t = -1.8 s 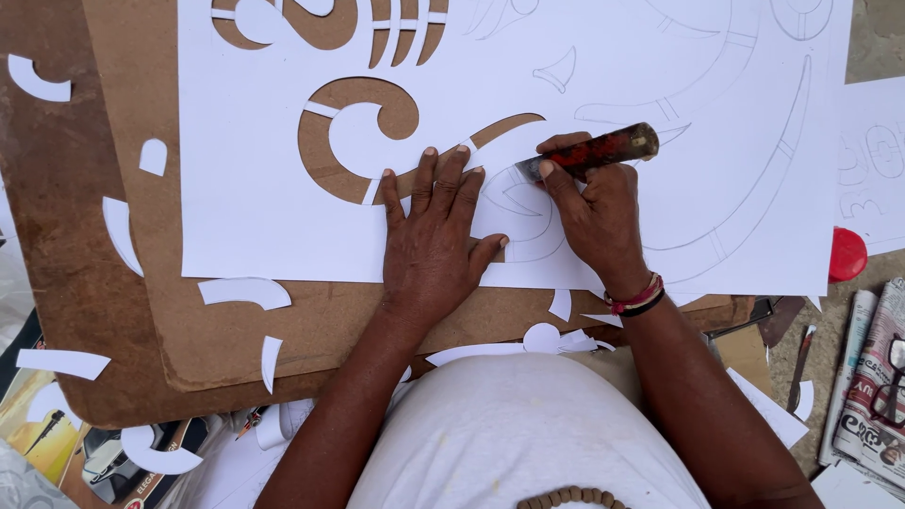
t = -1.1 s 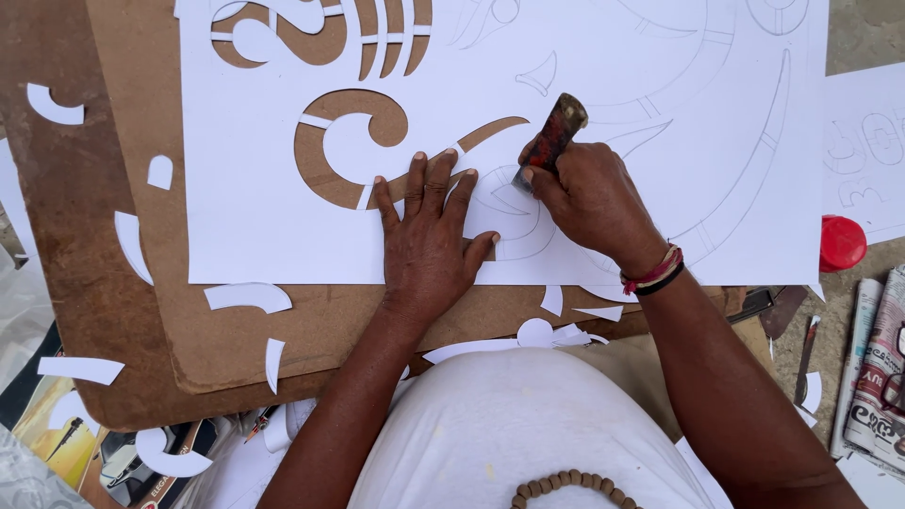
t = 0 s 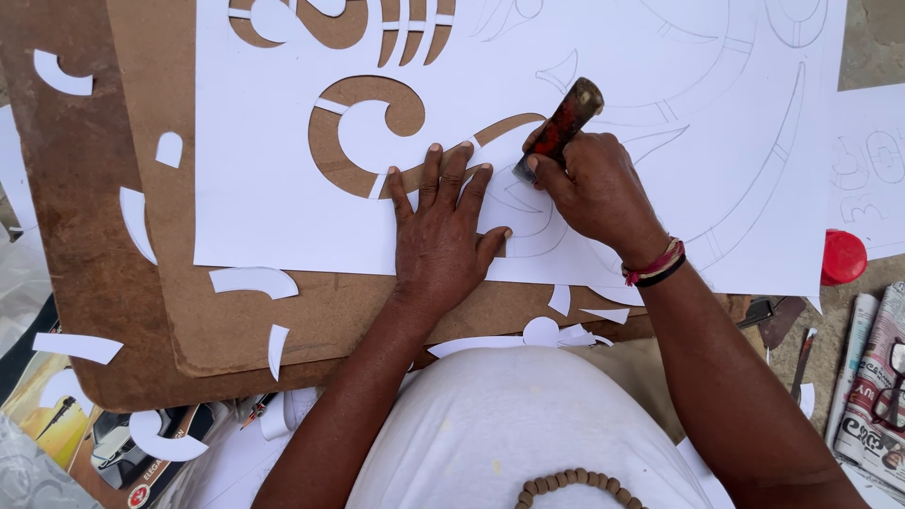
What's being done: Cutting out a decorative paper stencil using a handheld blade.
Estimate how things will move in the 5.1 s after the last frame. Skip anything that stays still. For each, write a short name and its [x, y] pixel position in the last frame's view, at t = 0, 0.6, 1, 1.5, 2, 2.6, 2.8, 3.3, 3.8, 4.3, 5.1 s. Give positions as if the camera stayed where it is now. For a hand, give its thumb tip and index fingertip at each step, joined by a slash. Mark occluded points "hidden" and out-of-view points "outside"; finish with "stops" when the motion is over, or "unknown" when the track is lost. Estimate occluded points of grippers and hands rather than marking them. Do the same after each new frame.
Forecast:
red and black flat cutting blade: [561, 126] [591, 160] [574, 166] [575, 166] [550, 150] [569, 176] [577, 171] [543, 166] [528, 152] [537, 172] [585, 153]
right hand: [531, 159]/[534, 168] [541, 179]/[537, 180] [527, 185]/[528, 178] [527, 183]/[527, 175] [531, 183]/[544, 196] [552, 205]/[554, 205] [551, 206]/[554, 202] [500, 188]/[499, 179] [506, 189]/[519, 195] [531, 203]/[562, 216] [558, 194]/[551, 193]

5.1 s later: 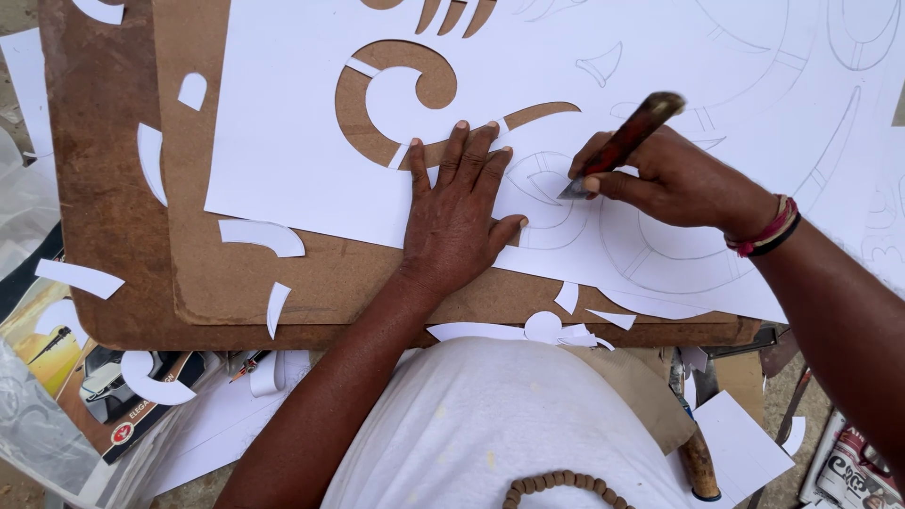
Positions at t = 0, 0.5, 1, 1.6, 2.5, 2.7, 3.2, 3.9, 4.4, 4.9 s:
red and black flat cutting blade: [622, 144] [564, 144] [547, 167] [545, 149] [564, 124] [568, 119] [586, 110] [632, 149] [606, 154] [575, 149]
right hand: [588, 184]/[580, 182] [536, 167]/[520, 156] [545, 165]/[513, 159] [545, 155]/[513, 150] [546, 149]/[534, 140] [550, 145]/[536, 137] [564, 138]/[554, 125] [580, 161]/[568, 152] [565, 169]/[551, 160] [564, 161]/[542, 152]

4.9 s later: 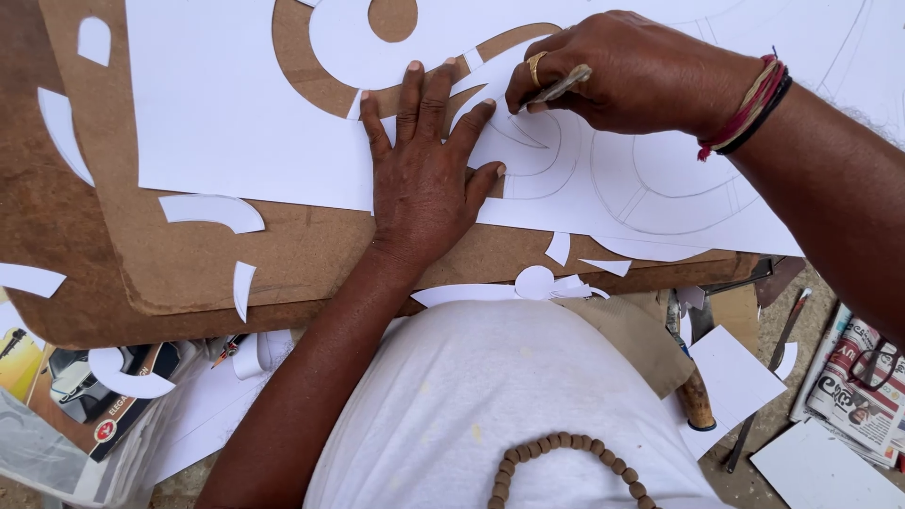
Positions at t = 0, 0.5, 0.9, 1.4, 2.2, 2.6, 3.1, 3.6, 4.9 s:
red and black flat cutting blade: [553, 91] [580, 71] [620, 48] [613, 37] [655, 79] [653, 89] [631, 75] [621, 107] [580, 88]
small leaf-shaped white paper cutout: [515, 129] [515, 129] [515, 129] [506, 117] [478, 87] [507, 181] [538, 281] stops
left hand: [499, 168]/[483, 104] [495, 170]/[481, 108] [496, 175]/[470, 104] [494, 174]/[468, 99] [473, 101]/[465, 80] [532, 217]/[528, 199] [527, 172]/[503, 100] [523, 167]/[499, 98] [529, 155]/[509, 79]
right hand: [541, 105]/[516, 97] [544, 106]/[536, 89] [558, 81]/[547, 76] [555, 81]/[540, 80] [595, 81]/[583, 71] [593, 87]/[582, 77] [571, 84]/[567, 77] [570, 113]/[565, 105] [561, 115]/[555, 115]

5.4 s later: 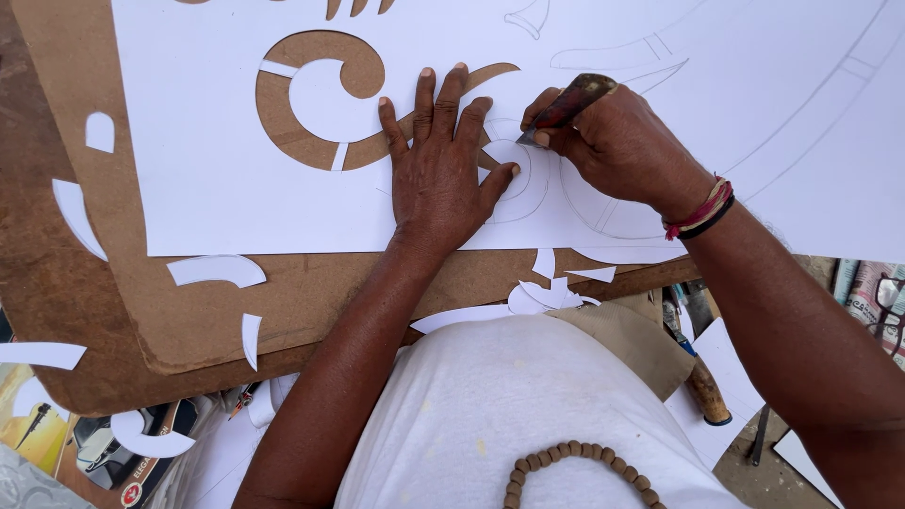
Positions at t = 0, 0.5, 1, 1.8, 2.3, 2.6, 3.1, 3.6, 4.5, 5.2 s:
red and black flat cutting blade: [567, 106] [585, 106] [599, 115] [611, 145] [613, 164] [619, 120] [553, 92] [549, 94] [542, 79] [565, 77]
right hand: [537, 136]/[532, 135] [545, 140]/[543, 139] [555, 147]/[559, 168] [563, 165]/[552, 172] [559, 177]/[546, 182] [561, 132]/[555, 124] [517, 119]/[504, 108] [515, 121]/[501, 111] [522, 107]/[507, 99] [537, 111]/[527, 101]

